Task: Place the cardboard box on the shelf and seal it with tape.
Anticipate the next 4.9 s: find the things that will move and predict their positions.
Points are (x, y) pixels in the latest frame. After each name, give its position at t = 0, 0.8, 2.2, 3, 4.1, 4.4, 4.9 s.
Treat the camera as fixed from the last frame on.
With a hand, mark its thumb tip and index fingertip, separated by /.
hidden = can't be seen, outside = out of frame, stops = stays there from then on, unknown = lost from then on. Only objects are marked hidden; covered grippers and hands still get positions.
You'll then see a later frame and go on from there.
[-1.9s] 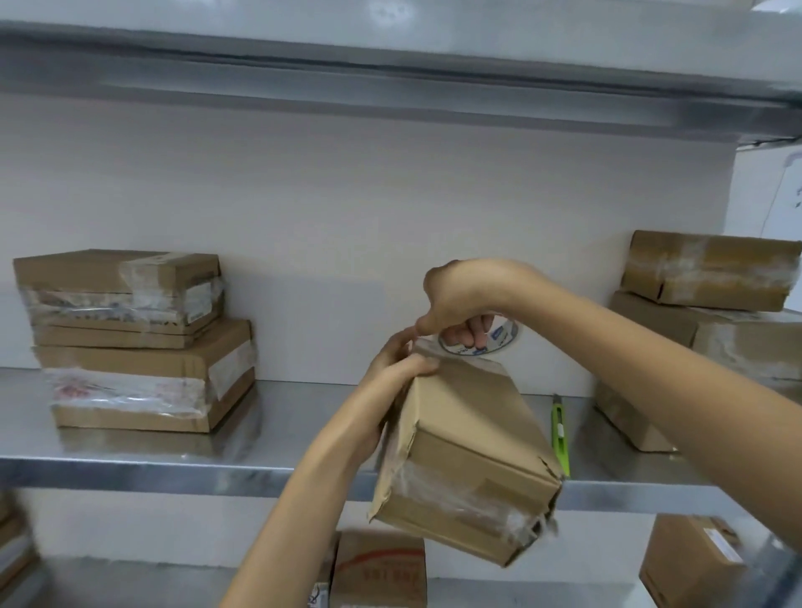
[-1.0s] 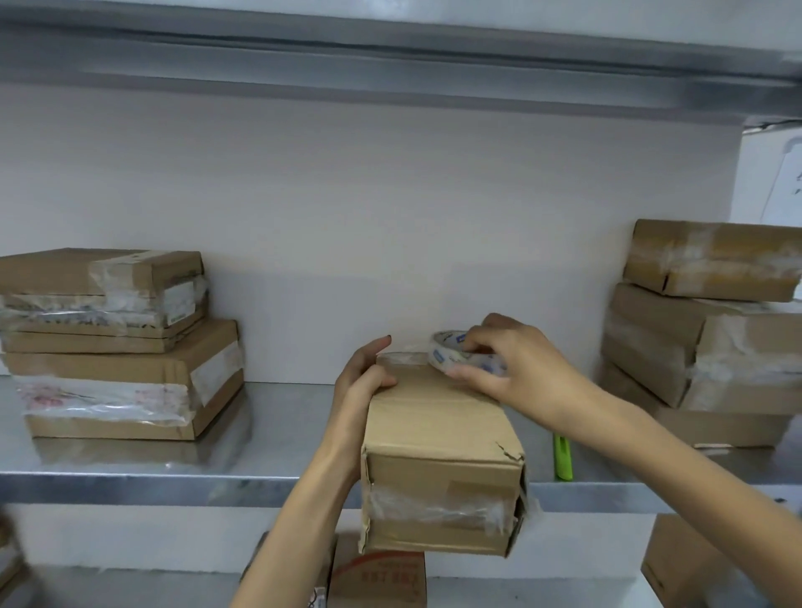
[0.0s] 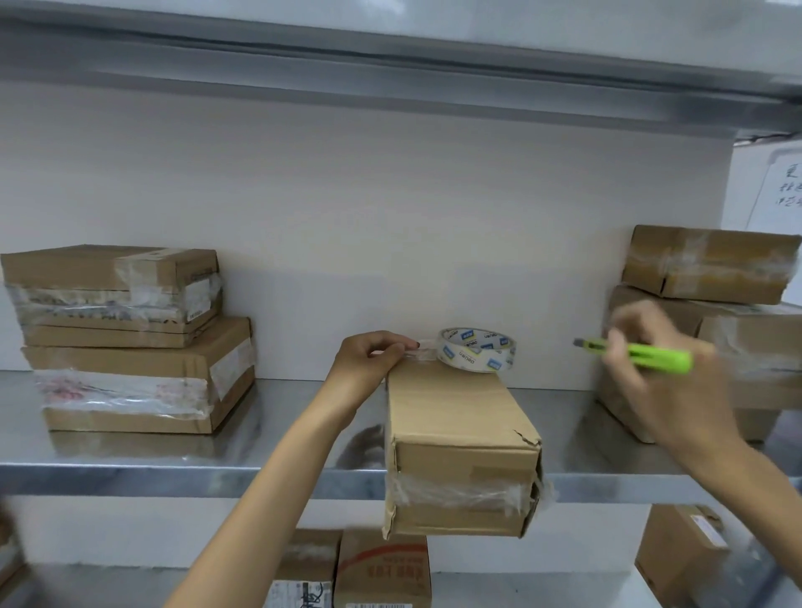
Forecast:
green utility knife: (637, 355) (470, 293) (439, 315) (460, 303) (450, 310) (440, 316) (560, 346)
right hand: (603, 337)/(610, 332) (439, 295)/(442, 318) (410, 316)/(426, 329) (424, 301)/(434, 321) (417, 313)/(426, 330) (415, 321)/(423, 336) (528, 332)/(534, 329)

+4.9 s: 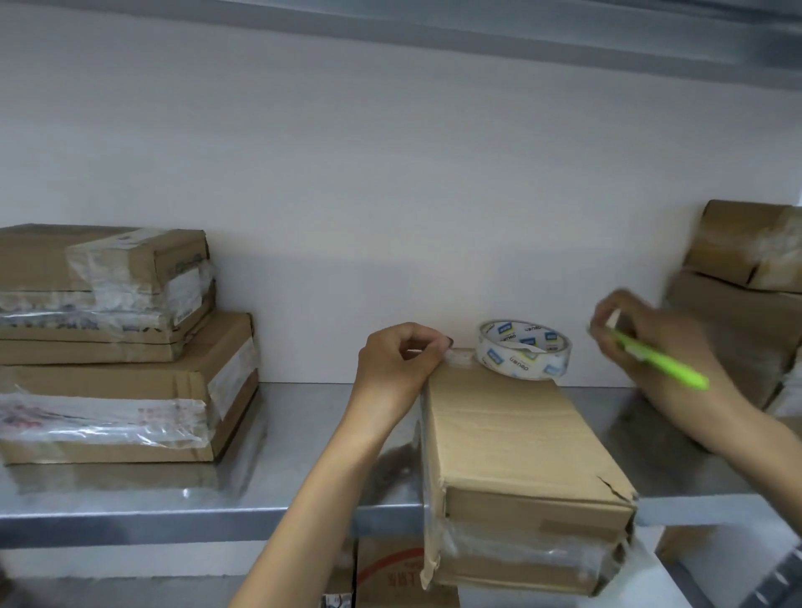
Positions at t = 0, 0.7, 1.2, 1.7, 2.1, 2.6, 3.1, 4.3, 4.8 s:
long cardboard box with shipping label: (523, 471) (523, 471) (523, 471) (523, 471) (523, 471) (523, 471) (523, 471) (523, 471) (517, 446)
roll of clear tape: (523, 350) (529, 342) (552, 328) (571, 317) (624, 321) (718, 360) outside (649, 425) (649, 425)
green utility knife: (654, 357) hidden hidden (595, 452) stops
left hand: (441, 341)/(451, 343) (451, 344)/(462, 339) (449, 350)/(459, 340) (439, 318)/(449, 316) (569, 287)/(564, 291) (615, 312)/(620, 322) (591, 352)/(588, 321) (431, 340)/(412, 321) (428, 356)/(432, 344)
right hand: (591, 330)/(601, 329) (473, 339)/(474, 327) (465, 333)/(476, 338) (537, 306)/(538, 314) (571, 295)/(563, 301) (651, 341)/(636, 300) (658, 352)/(655, 333) (568, 315)/(536, 306) (525, 321)/(494, 336)

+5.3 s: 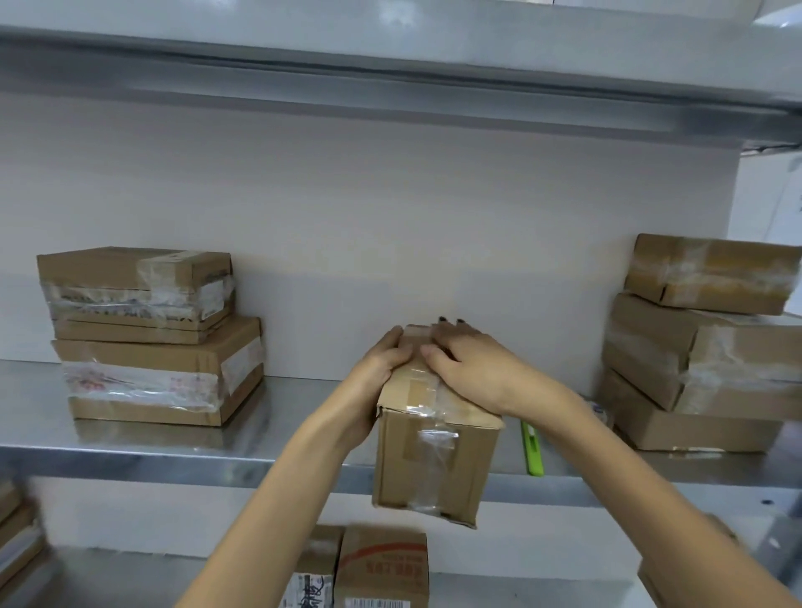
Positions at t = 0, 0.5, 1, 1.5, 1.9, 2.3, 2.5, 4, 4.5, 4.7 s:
long cardboard box with shipping label: (434, 429) (459, 447) (440, 441) (436, 460) outside outside outside (482, 581) (472, 564) (472, 564)
left hand: (410, 349)/(418, 329) (389, 353)/(392, 347) (385, 346)/(398, 365) (342, 362)/(361, 376) (455, 489)/(474, 492) outside outside (481, 601)/(480, 595) (497, 577)/(511, 582) (476, 518)/(506, 537)
right hand: (426, 345)/(433, 342) (417, 353)/(393, 335) (545, 402)/(505, 394) (502, 461)/(485, 414) outside/(650, 557) outside outside (533, 587)/(534, 530) (541, 582)/(518, 574) (523, 535)/(501, 546)

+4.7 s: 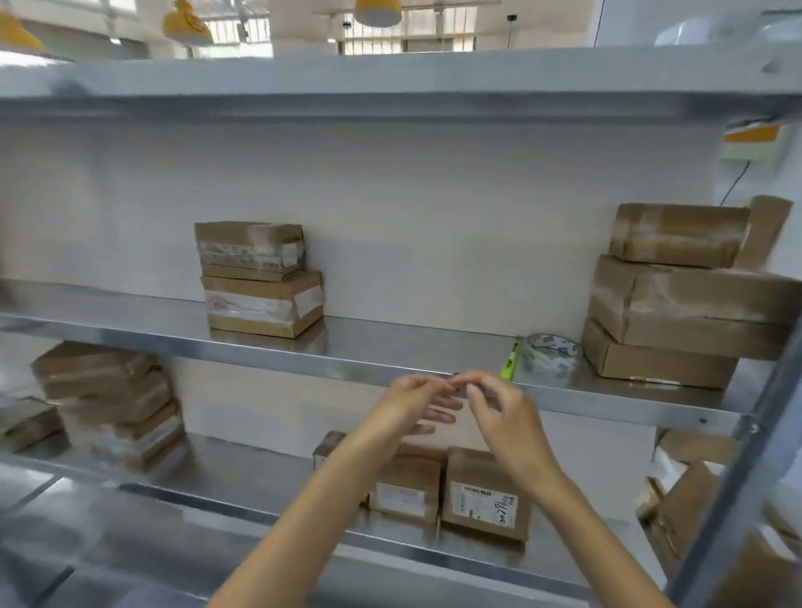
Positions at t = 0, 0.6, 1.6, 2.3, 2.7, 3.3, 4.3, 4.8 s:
roll of clear tape: (550, 355) (550, 355) (550, 355) (550, 355) (550, 355) (550, 355) (511, 293) (481, 313)
small cardboard box with printed Chinese text: (251, 249) (251, 249) (302, 224) (424, 323) (425, 321) (424, 309) (422, 302) (422, 302)
left hand: (443, 384)/(457, 391) (273, 237)/(292, 231) (257, 188)/(262, 197) (394, 297)/(394, 300) (393, 286)/(403, 301) (400, 313)/(390, 276) (443, 273)/(453, 258) (477, 304)/(470, 299)
right hand: (467, 389)/(448, 388) (345, 258)/(325, 259) (334, 214)/(318, 210) (455, 318)/(460, 303) (460, 293)/(452, 306) (465, 327)/(472, 288) (506, 306)/(508, 272) (470, 324)/(481, 289)

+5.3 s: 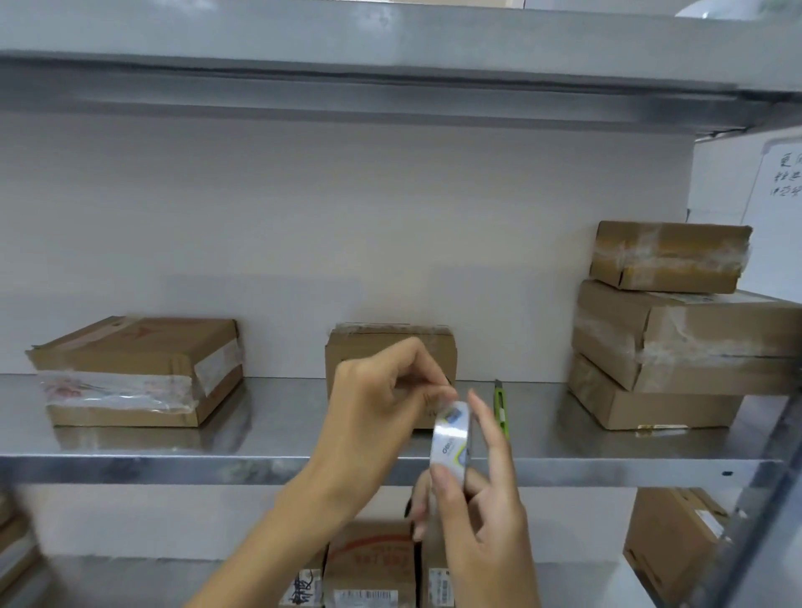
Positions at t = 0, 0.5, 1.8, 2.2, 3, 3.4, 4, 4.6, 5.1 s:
roll of clear tape: (451, 449) (435, 445) (427, 434) (425, 433) (441, 421) (464, 341) (440, 312) (469, 360) (469, 386)
small cardboard box with printed Chinese text: (391, 374) (391, 374) (391, 374) (391, 374) (391, 374) (376, 375) (362, 396) (360, 403) (360, 403)
left hand: (445, 389)/(438, 396) (425, 285)/(420, 285) (417, 322)/(429, 324) (412, 316)/(423, 317) (396, 373)/(426, 324) (396, 342)/(402, 330) (368, 349)/(352, 358) (358, 355)/(349, 365) (355, 354)/(350, 347)
right hand: (423, 461)/(461, 388) (434, 424)/(441, 378) (429, 393)/(444, 363) (428, 395)/(443, 363) (445, 401)/(453, 379) (448, 306)/(440, 295) (386, 287)/(402, 296) (417, 331)/(419, 316) (421, 358)/(434, 349)

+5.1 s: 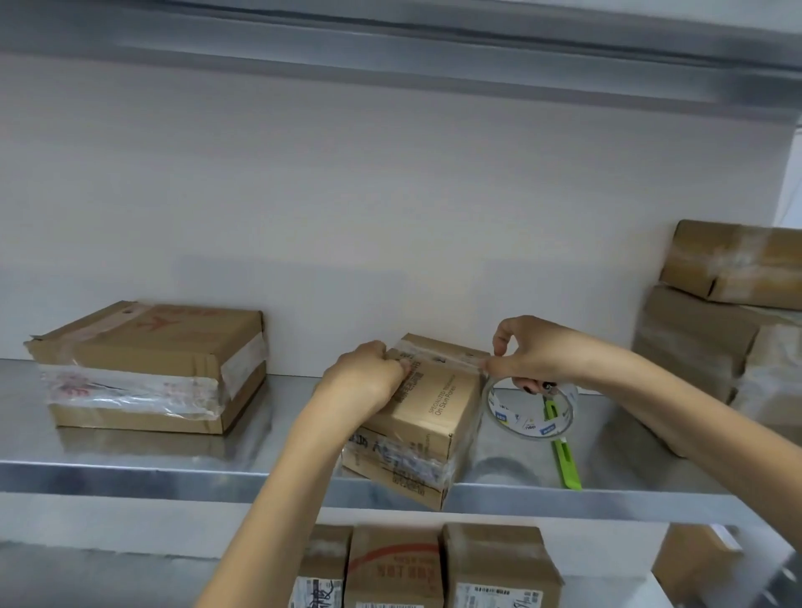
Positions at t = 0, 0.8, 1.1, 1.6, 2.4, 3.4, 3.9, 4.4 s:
roll of clear tape: (530, 401) (520, 397) (520, 399) (520, 399) (516, 301) (511, 358) (506, 382) (484, 363)
small cardboard box with printed Chinese text: (415, 420) (413, 416) (410, 422) (406, 424) (449, 422) (410, 409) (417, 418) (401, 415)
left hand: (401, 358)/(391, 348) (472, 392)/(442, 338) (467, 383)/(419, 336) (480, 357)/(442, 366) (479, 340)/(448, 329) (386, 351)/(396, 333) (466, 370)/(452, 339) (433, 352)/(413, 344)
right hand: (480, 368)/(492, 358) (470, 361)/(483, 352) (465, 362)/(480, 354) (464, 363)/(479, 355) (538, 259)/(522, 272) (466, 340)/(470, 332) (460, 354)/(469, 347) (478, 317)/(479, 339)

